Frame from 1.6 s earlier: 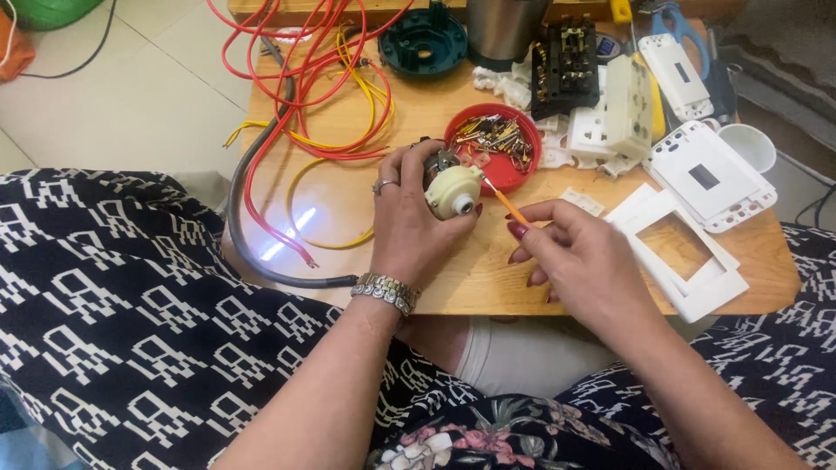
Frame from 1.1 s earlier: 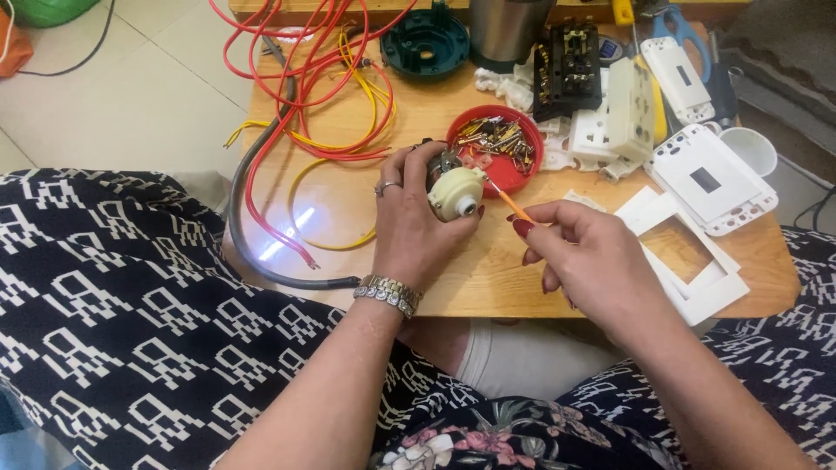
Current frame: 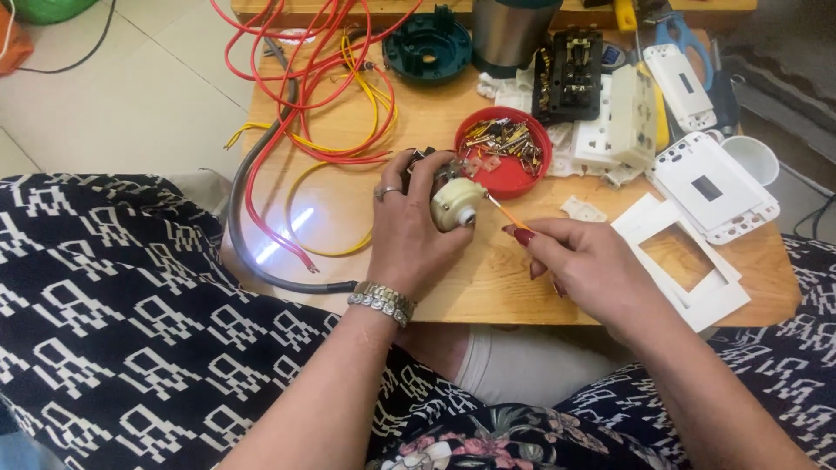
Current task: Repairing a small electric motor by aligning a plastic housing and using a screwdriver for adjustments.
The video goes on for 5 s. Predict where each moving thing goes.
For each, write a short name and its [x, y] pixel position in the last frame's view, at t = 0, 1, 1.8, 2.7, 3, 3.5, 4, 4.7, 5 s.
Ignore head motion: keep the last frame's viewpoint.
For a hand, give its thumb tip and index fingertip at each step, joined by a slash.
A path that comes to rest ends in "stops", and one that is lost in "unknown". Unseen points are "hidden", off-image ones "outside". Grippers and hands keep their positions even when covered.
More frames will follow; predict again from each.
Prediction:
orange screwdriver: [524, 230] [527, 242] [531, 251] [529, 252] [524, 244] [519, 243] [520, 244] [519, 245] [527, 255]
left hand: [468, 225]/[450, 150] [465, 229]/[467, 158] [465, 229]/[462, 156] stops
right hand: [534, 242]/[523, 236] [523, 238]/[508, 245] [533, 232]/[512, 242] [524, 241]/[508, 245] [511, 246]/[507, 242] [520, 245]/[509, 245] [512, 255]/[506, 239] [520, 239]/[503, 243] [521, 234]/[494, 239]

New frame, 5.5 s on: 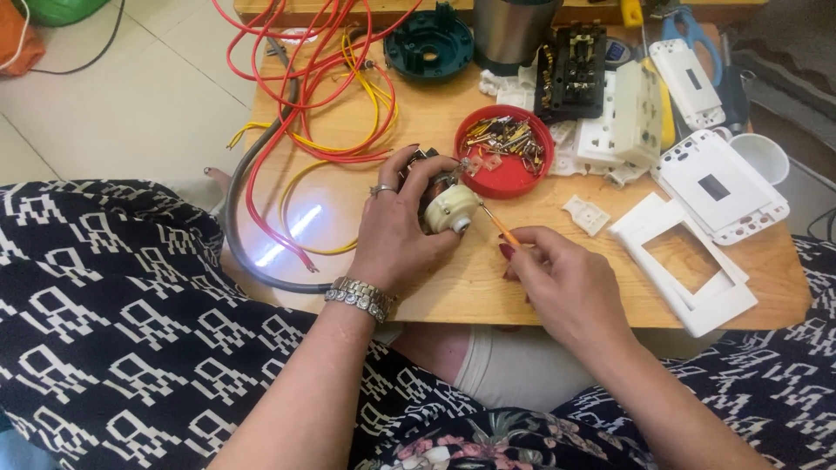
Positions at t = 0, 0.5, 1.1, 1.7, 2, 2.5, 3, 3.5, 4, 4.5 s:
right hand: [518, 255]/[511, 241] [514, 233]/[493, 246] [516, 244]/[489, 244] [518, 240]/[494, 252] [513, 234]/[492, 250] [517, 257]/[506, 240] [531, 263]/[519, 226] [533, 264]/[518, 227] [532, 262]/[520, 226] [526, 251]/[516, 231]

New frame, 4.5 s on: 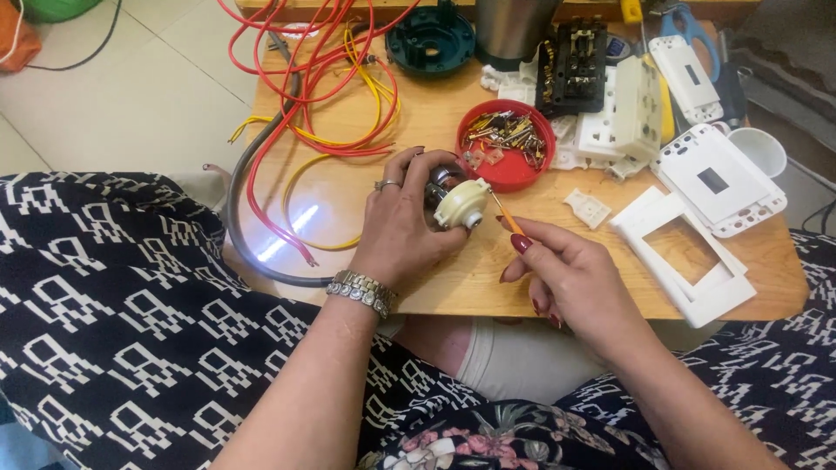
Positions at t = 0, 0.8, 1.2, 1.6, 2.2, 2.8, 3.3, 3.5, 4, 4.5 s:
right hand: [527, 245]/[516, 226] [536, 242]/[533, 241] [524, 261]/[528, 250] [526, 248]/[519, 242] [519, 252]/[517, 230] [522, 249]/[520, 237] [529, 234]/[508, 236] [523, 250]/[521, 240] [507, 250]/[515, 241] [527, 227]/[505, 236]

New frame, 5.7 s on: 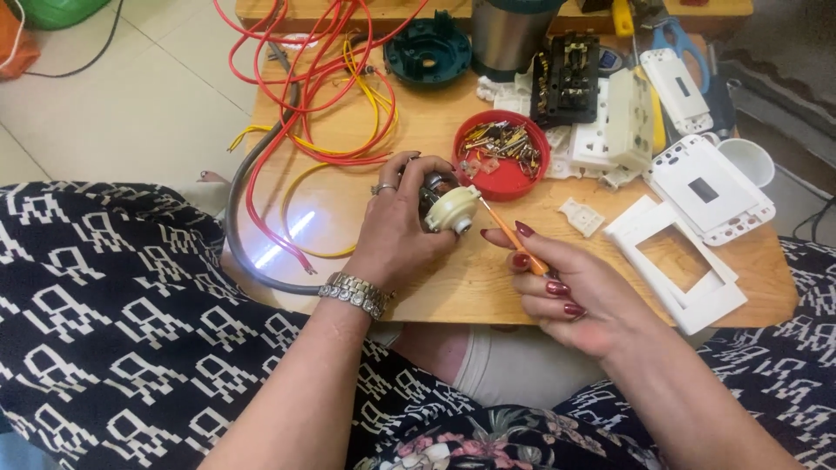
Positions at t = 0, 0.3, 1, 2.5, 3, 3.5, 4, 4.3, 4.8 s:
left hand: [454, 236]/[450, 168] [452, 236]/[451, 166] [443, 238]/[439, 155] [467, 227]/[436, 144] [464, 229]/[443, 147] stops
right hand: [519, 230]/[491, 235] [519, 232]/[489, 237] [515, 242]/[491, 249] [526, 259]/[523, 226] [524, 262]/[516, 229] [525, 258]/[516, 224] [525, 241]/[505, 235] [509, 253]/[497, 234] [515, 236]/[503, 228]

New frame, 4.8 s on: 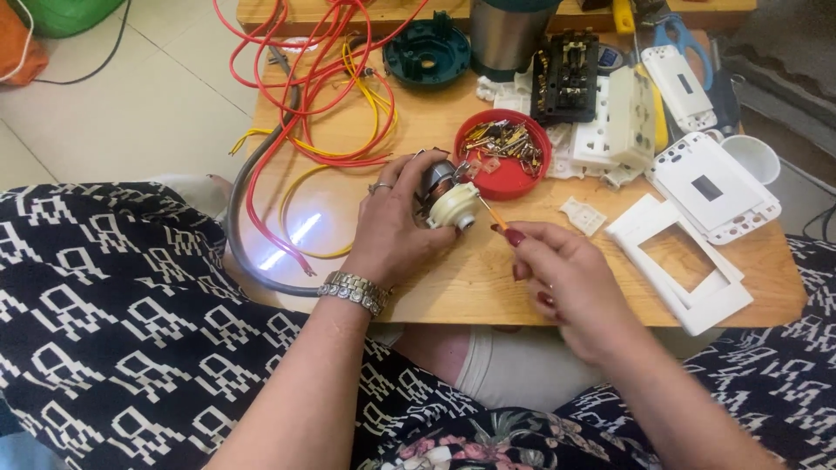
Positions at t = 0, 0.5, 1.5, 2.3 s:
right hand: [514, 239]/[503, 230] [518, 231]/[496, 232] [506, 265]/[495, 227] [512, 237]/[481, 237]

